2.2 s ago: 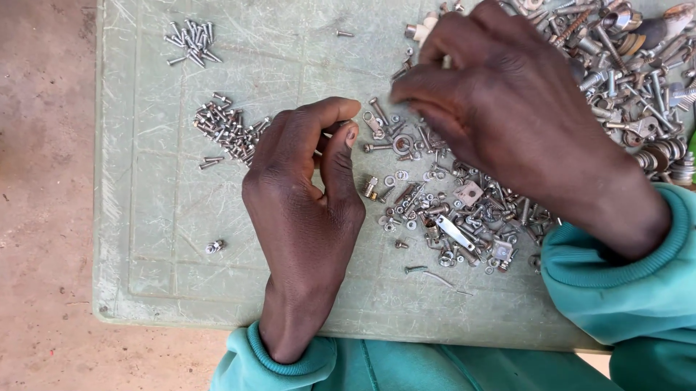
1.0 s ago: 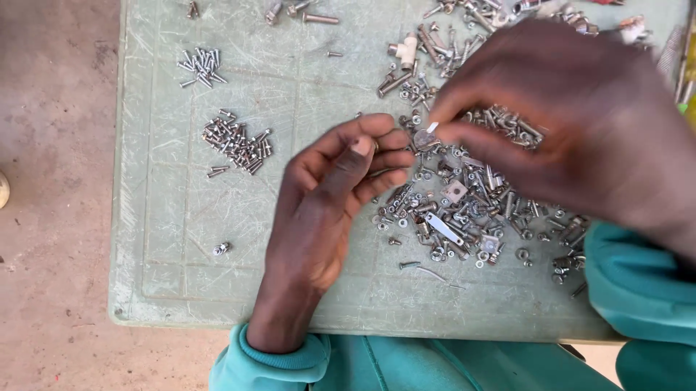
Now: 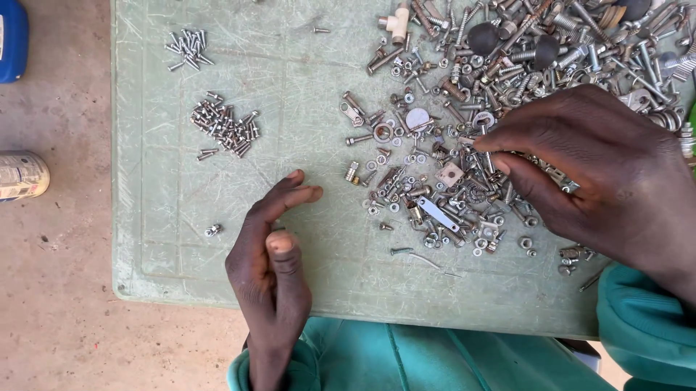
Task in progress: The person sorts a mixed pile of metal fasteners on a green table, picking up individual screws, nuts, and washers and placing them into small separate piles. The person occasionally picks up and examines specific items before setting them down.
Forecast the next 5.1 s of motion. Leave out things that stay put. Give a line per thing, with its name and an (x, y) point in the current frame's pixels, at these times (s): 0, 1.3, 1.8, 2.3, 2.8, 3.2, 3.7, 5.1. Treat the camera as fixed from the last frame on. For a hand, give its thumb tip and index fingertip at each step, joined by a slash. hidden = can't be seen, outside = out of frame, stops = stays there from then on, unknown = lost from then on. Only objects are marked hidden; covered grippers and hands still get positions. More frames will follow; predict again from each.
small silver nut: hidden hidden hidden hidden hidden hidden (412, 255) (377, 239)
small silver nut: hidden hidden hidden hidden hidden (451, 201) (429, 220) (369, 231)
left hand: (278, 237)/(307, 196) (388, 191)/(383, 186) (445, 237)/(448, 222) (455, 235)/(439, 222) (418, 223)/(409, 220) (401, 227)/(393, 214) (385, 217)/(434, 211) (347, 196)/(407, 195)
right hand: (495, 154)/(478, 143) (466, 165)/(469, 159) (462, 209)/(475, 194) (477, 196)/(484, 187) (452, 214)/(458, 180) (454, 199)/(455, 187) (452, 212)/(454, 210) (448, 207)/(450, 190)

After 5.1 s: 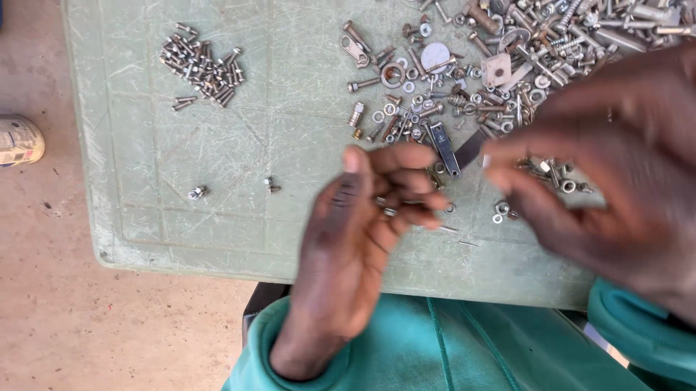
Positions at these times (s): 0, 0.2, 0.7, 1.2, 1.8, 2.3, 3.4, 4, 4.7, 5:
small silver nut: (389, 211) (420, 220) (317, 229) stops
small silver nut: (380, 201) (407, 206) (357, 215) (307, 224) stops
left hand: (354, 159)/(426, 158) (371, 167)/(446, 159) (226, 285)/(325, 195) (262, 296)/(302, 172) (387, 133)/(395, 122) (372, 172)/(386, 141) (371, 165)/(382, 142) (422, 139)/(410, 135) (401, 143)/(418, 122) (395, 160)/(431, 121)
right hand: (476, 173)/(481, 152) (438, 217)/(448, 173) (480, 179)/(459, 140) (472, 161)/(446, 154) (482, 140)/(414, 136) (423, 126)/(425, 119) (456, 121)/(454, 96) (461, 109)/(467, 106) (563, 100)/(617, 129) (554, 110)/(553, 98)

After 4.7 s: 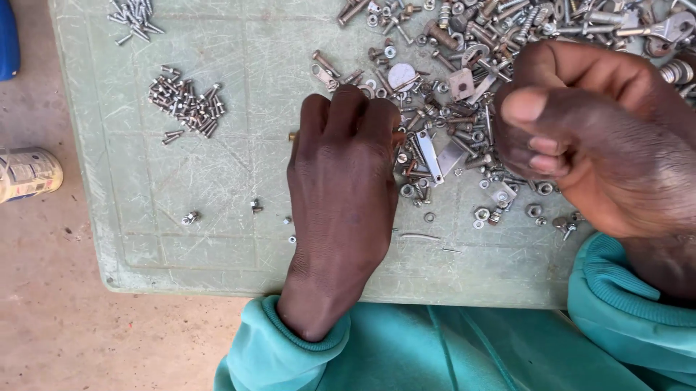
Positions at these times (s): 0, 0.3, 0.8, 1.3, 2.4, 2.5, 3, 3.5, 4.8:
bunch of small nuts: hidden hidden (550, 91) (305, 182) (176, 283) (173, 282) (223, 264) hidden hidden
left hand: (374, 154)/(384, 133) (370, 171)/(398, 131) (379, 156)/(374, 152) (246, 156)/(281, 152) (130, 301)/(186, 257) (130, 300)/(186, 250) (150, 306)/(208, 200) (325, 241)/(288, 194) (351, 184)/(368, 173)
right hand: (510, 105)/(563, 130) (508, 114)/(508, 103) (652, 20)/(566, 39) (407, 151)/(403, 134) (499, 163)/(488, 155) (498, 165)/(486, 154) (508, 172)/(492, 156) unknown

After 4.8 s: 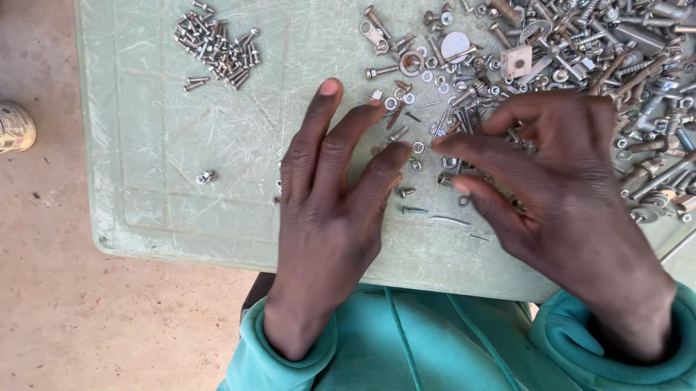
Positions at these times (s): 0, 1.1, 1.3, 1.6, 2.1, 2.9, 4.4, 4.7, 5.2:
small brass fitting: (325, 103) (325, 103) (325, 103) (325, 103) (325, 103) (325, 103) (356, 92) hidden hidden
left hand: (383, 159)/(402, 150) (298, 171)/(308, 183) (293, 180)/(302, 187) (297, 177)/(305, 172) (383, 155)/(376, 142) (293, 147)/(300, 120) (358, 94)/(368, 95) (460, 139)/(498, 101) (427, 204)/(423, 200)
right hand: (456, 179)/(446, 140) (484, 155)/(487, 137) (449, 168)/(441, 156) (439, 164)/(432, 143) (467, 149)/(452, 139) (494, 134)/(487, 112) (605, 129)/(603, 128) (598, 124)/(599, 123) (588, 162)/(594, 158)

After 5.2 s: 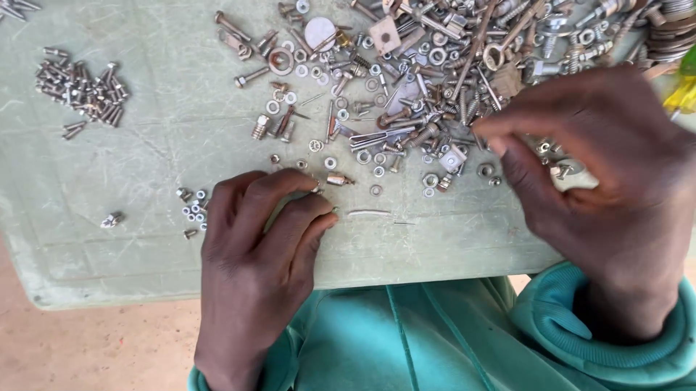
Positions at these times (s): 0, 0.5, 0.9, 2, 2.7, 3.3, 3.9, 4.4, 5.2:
small round-headed fastener: hidden hidden hidden hidden (406, 177) (530, 132) (442, 220) (431, 234) hidden
left hand: (329, 208)/(324, 204) (437, 225)/(426, 171) (379, 190)/(375, 197) (382, 198)/(364, 159) (330, 197)/(318, 174) (405, 199)/(382, 155) (397, 253)/(426, 228) (378, 251)/(421, 227) (344, 268)/(339, 247)
right hand: (484, 130)/(486, 126) (515, 142)/(516, 133) (498, 152)/(494, 146) (472, 149)/(434, 143) (405, 174)/(405, 158) (531, 140)/(545, 109) (451, 235)/(451, 212) (437, 242)/(441, 208) (590, 182)/(604, 160)

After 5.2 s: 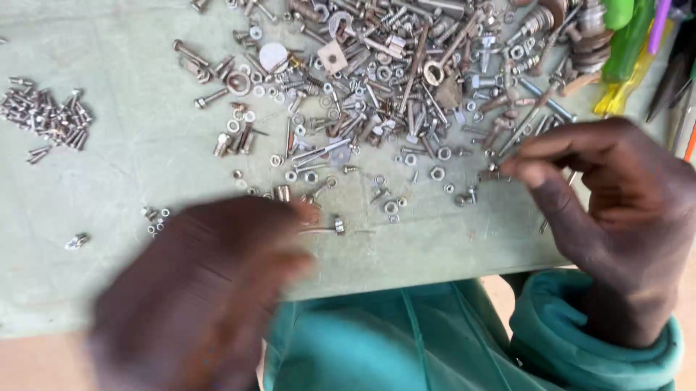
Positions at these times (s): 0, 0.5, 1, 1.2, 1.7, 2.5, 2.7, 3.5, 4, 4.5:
short silver screw: hidden hidden (442, 224) (442, 224) (419, 218) (420, 234) (421, 239) (354, 216) stops
left hand: (282, 254)/(273, 232) (319, 222)/(318, 219) (292, 211)/(296, 205) (292, 211)/(296, 210) (288, 209)/(292, 210) (282, 208)/(290, 209) (283, 208)/(290, 209) (282, 210)/(290, 207) (278, 212)/(286, 209) (325, 219)/(325, 208)
right hand: (519, 167)/(530, 147) (478, 229)/(468, 201) (454, 193)/(449, 166) (452, 192)/(460, 157) (424, 220)/(422, 211) (430, 208)/(431, 189) (432, 258)/(432, 232) (397, 153)/(399, 142) (420, 146)/(400, 131) (444, 132)/(435, 142)

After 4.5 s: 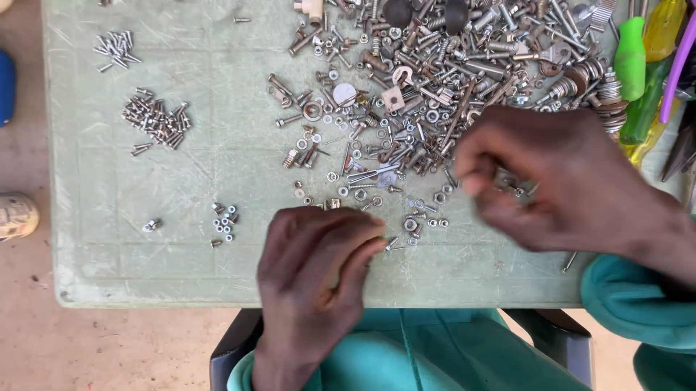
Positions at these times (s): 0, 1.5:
left hand: (380, 235)/(380, 226) (50, 50)/(61, 43)
right hand: (482, 176)/(475, 183) (481, 97)/(470, 107)

